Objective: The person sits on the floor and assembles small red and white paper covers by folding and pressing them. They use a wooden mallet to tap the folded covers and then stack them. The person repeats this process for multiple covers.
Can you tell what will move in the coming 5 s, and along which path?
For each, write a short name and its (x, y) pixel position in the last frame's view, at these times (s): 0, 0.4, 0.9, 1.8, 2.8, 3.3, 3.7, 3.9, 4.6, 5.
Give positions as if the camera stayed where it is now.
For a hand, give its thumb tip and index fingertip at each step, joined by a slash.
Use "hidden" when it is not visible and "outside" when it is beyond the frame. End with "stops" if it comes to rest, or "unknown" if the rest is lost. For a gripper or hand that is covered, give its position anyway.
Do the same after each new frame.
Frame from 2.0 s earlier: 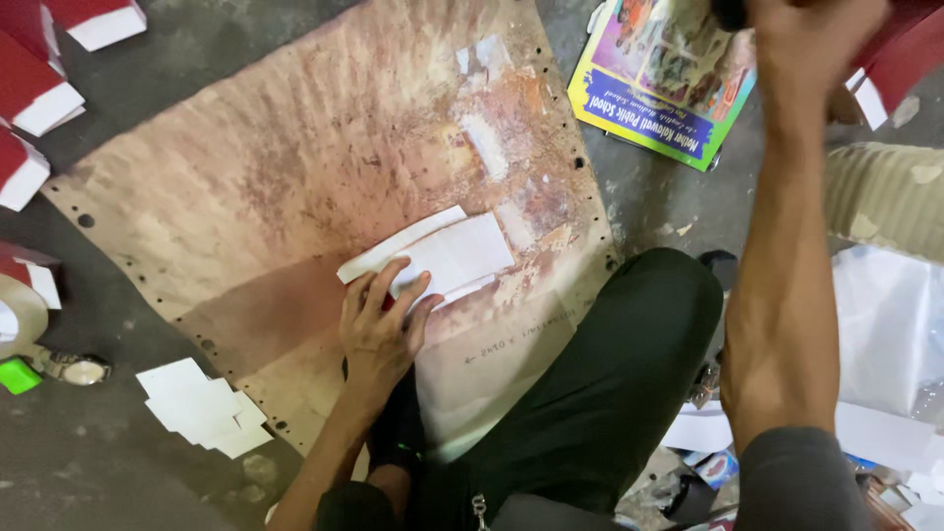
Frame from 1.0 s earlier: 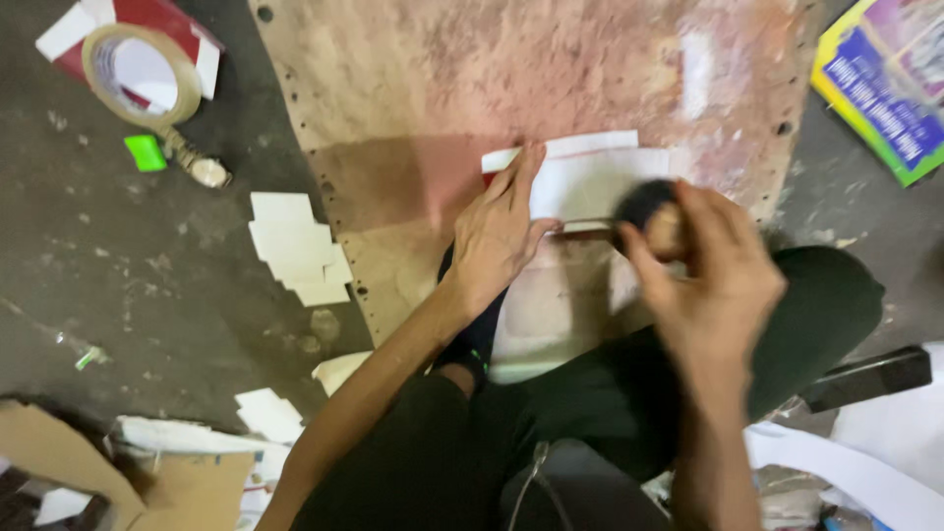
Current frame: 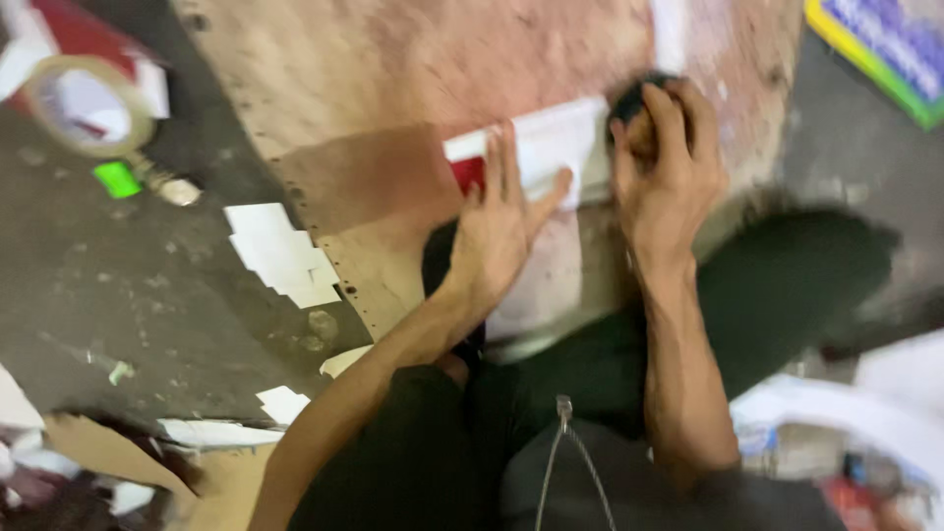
wooden mallet with dark head: (642, 121) (690, 196) outside (548, 160) (612, 148) (679, 142) outside (912, 45) (610, 167) (637, 235)
left hand: (513, 221)/(561, 185) (510, 225)/(552, 191) (522, 236)/(516, 175) (519, 235)/(502, 149) (512, 233)/(558, 194) (509, 231)/(559, 194) (512, 233)/(558, 199) (518, 227)/(563, 191) (520, 227)/(560, 193) (513, 227)/(555, 192)
right hand: (620, 164)/(644, 129) (739, 165)/(746, 159) (927, 62)/outside (543, 197)/(564, 157) (605, 183)/(624, 156) (635, 181)/(638, 146) (932, 89)/(935, 92) (921, 42)/(936, 27) (604, 188)/(625, 157) (633, 213)/(644, 180)

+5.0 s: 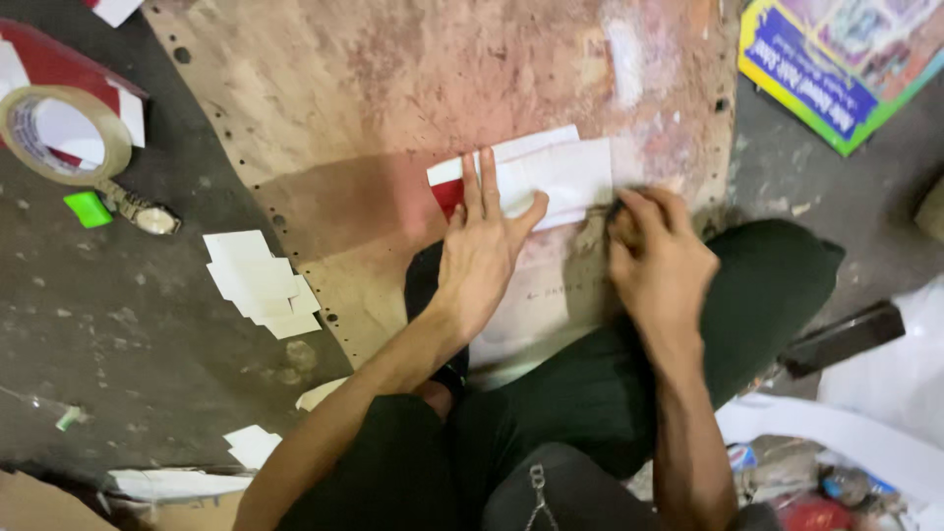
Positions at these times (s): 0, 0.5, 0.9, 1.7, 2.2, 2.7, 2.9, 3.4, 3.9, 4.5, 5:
wooden mallet with dark head: (627, 224) (592, 148) (571, 205) (820, 62) stops
stack of red and white paper covers: (524, 183) (524, 183) (524, 183) (558, 214) (583, 189) (570, 188) (575, 201) (510, 273) (462, 250) (469, 252) (433, 220)
stack of red and white paper covers: hidden hidden hidden (538, 179) (297, 127) stops
left hand: (499, 220)/(541, 182) (518, 232)/(535, 170) (518, 230)/(499, 165) (484, 200)/(490, 176) (536, 191)/(551, 110) (534, 184)/(562, 85) (537, 197)/(524, 107) (474, 269)/(466, 234) (437, 277)/(434, 252) (445, 274)/(433, 231) (428, 251)/(412, 211)
right hand: (621, 202)/(632, 168) (571, 156)/(609, 110) (561, 222)/(599, 193) (552, 240)/(591, 154) (550, 247)/(589, 179) (555, 220)/(607, 202) (563, 226)/(598, 199) (520, 262)/(525, 260) (472, 269)/(496, 235) (527, 244)/(517, 228) (497, 249)/(497, 228)

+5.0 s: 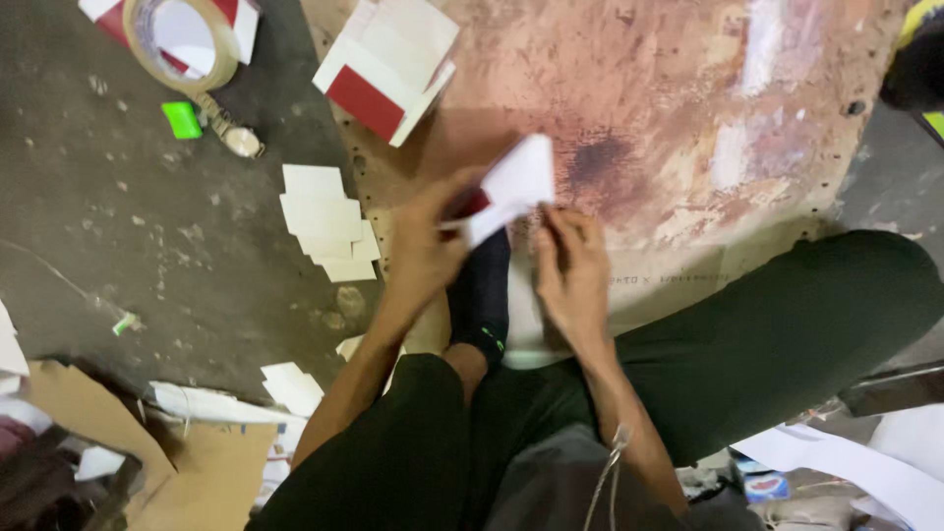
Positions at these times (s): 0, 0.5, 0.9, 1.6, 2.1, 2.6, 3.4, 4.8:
stack of red and white paper covers: (501, 195) (478, 209) (493, 222) (517, 220) (507, 201) (523, 198) stops
left hand: (487, 229)/(477, 188) (479, 229)/(477, 194) (462, 237)/(471, 198) (479, 232)/(478, 208) (479, 230)/(476, 193) (504, 252)/(503, 219) (502, 218)/(500, 182) (495, 212)/(495, 183)
right hand: (554, 239)/(556, 219) (556, 238)/(559, 218) (545, 247)/(565, 217) (548, 256)/(554, 232) (557, 253)/(557, 237) (569, 238)/(565, 217) (578, 223)/(576, 205) (566, 234)/(564, 213)

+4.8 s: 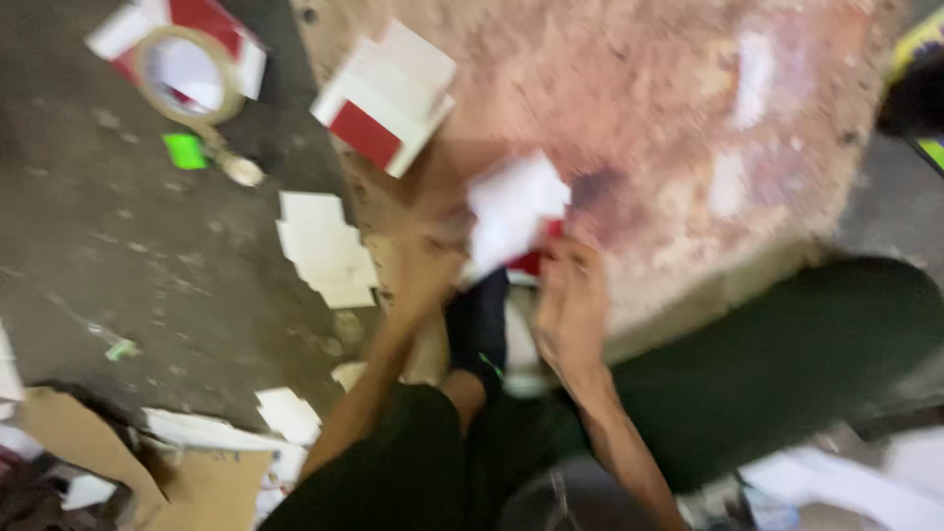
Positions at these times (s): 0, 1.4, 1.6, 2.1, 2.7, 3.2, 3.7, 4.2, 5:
stack of red and white paper covers: (513, 217) (516, 227) (514, 238) (511, 234) (485, 193) (499, 202) (496, 200) (504, 235) (483, 177)
left hand: (483, 224)/(484, 194) (483, 223)/(475, 193) (481, 235)/(467, 195) (486, 238)/(475, 210) (473, 218)/(466, 190) (469, 219)/(459, 185) (439, 215)/(429, 184) (474, 239)/(470, 225) (461, 222)/(452, 192)
right hand: (555, 247)/(553, 225) (554, 248)/(552, 220) (550, 244)/(559, 216) (546, 238)/(551, 208) (541, 255)/(543, 231) (540, 259)/(544, 229) (559, 366)/(535, 341) (543, 256)/(544, 233) (546, 257)/(546, 235)

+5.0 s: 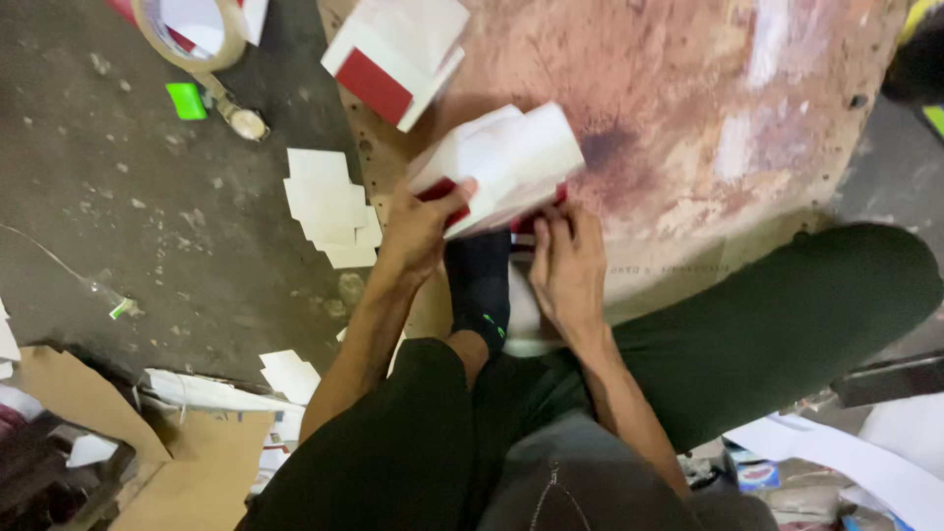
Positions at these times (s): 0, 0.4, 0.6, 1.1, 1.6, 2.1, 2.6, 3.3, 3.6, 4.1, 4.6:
stack of red and white paper covers: (499, 170) (522, 223) (516, 232) (524, 233) (521, 245) (518, 247) (518, 255) (506, 218) (512, 213) (504, 205) (503, 211)
left hand: (475, 212)/(467, 184) (485, 211)/(477, 186) (483, 233)/(472, 199) (487, 222)/(466, 185) (493, 237)/(480, 195) (487, 238)/(463, 202) (489, 240)/(473, 205) (484, 222)/(476, 209) (469, 213)/(460, 205) (469, 211)/(454, 184) (458, 214)/(450, 197)
right hand: (557, 246)/(558, 226) (559, 231)/(560, 207) (557, 233)/(562, 207) (560, 234)/(569, 206) (558, 244)/(566, 217) (555, 252)/(561, 229) (552, 255)/(556, 232) (543, 265)/(549, 238) (541, 253)/(560, 227) (567, 191)/(596, 156) (543, 256)/(553, 240)

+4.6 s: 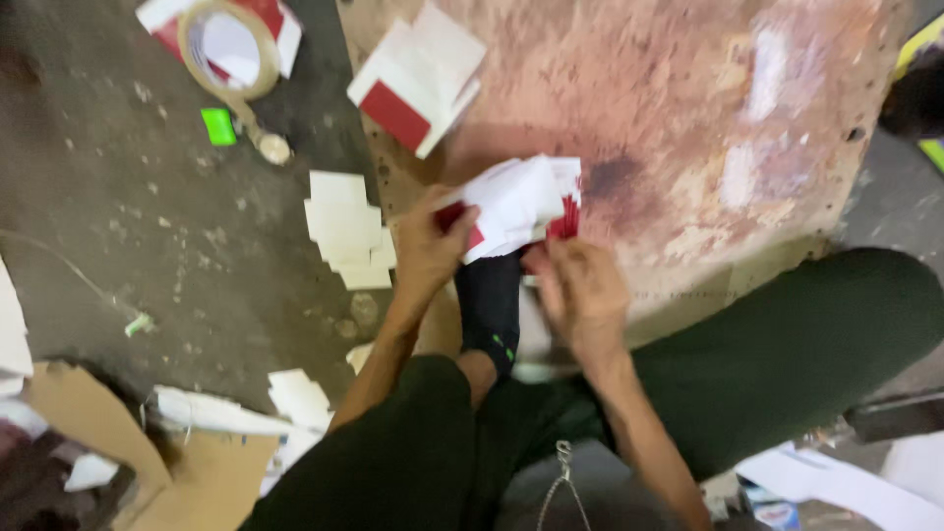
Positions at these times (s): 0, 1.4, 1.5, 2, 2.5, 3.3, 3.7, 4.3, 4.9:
stack of red and white paper covers: (509, 207) (514, 198) (526, 238) (528, 241) (526, 230) (499, 186) (534, 226) (523, 207) (542, 213)
left hand: (464, 210)/(456, 193) (492, 216)/(481, 191) (497, 229)/(481, 197) (501, 223)/(478, 195) (498, 216)/(491, 202) (489, 211)/(476, 199) (504, 223)/(479, 206) (480, 211)/(465, 209) (497, 209)/(483, 186)

